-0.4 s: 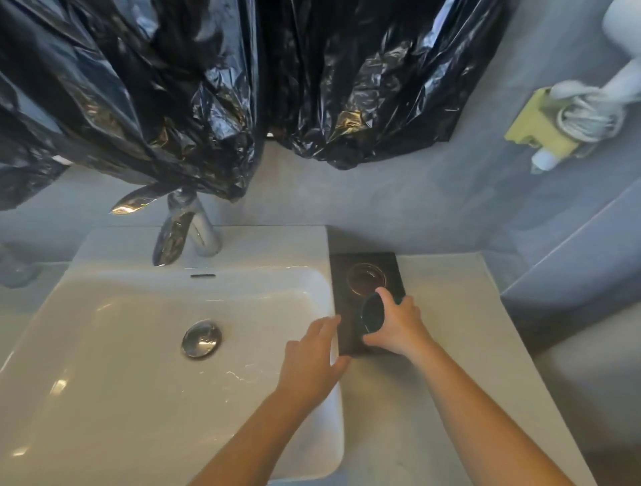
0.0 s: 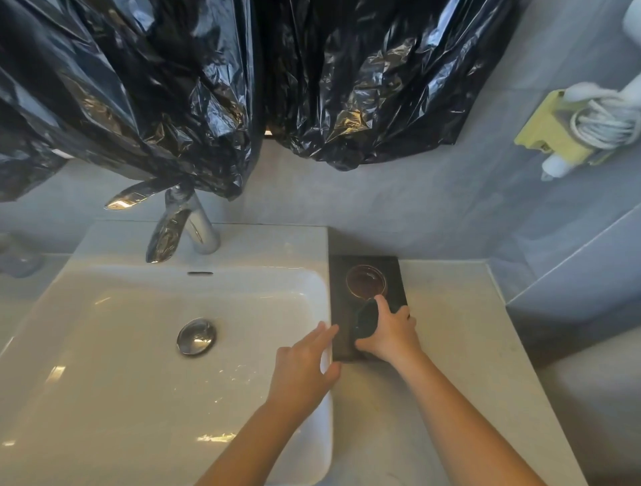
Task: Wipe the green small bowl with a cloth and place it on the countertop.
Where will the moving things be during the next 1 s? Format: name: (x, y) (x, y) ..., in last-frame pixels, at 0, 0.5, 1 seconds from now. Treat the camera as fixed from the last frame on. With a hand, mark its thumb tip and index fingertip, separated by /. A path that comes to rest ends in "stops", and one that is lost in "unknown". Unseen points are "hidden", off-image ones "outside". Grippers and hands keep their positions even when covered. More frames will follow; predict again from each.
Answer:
left hand: (343, 354)/(337, 317) (340, 352)/(340, 318) (371, 338)/(373, 320)
right hand: (354, 340)/(377, 295) (351, 337)/(378, 295) (377, 283)/(387, 273)

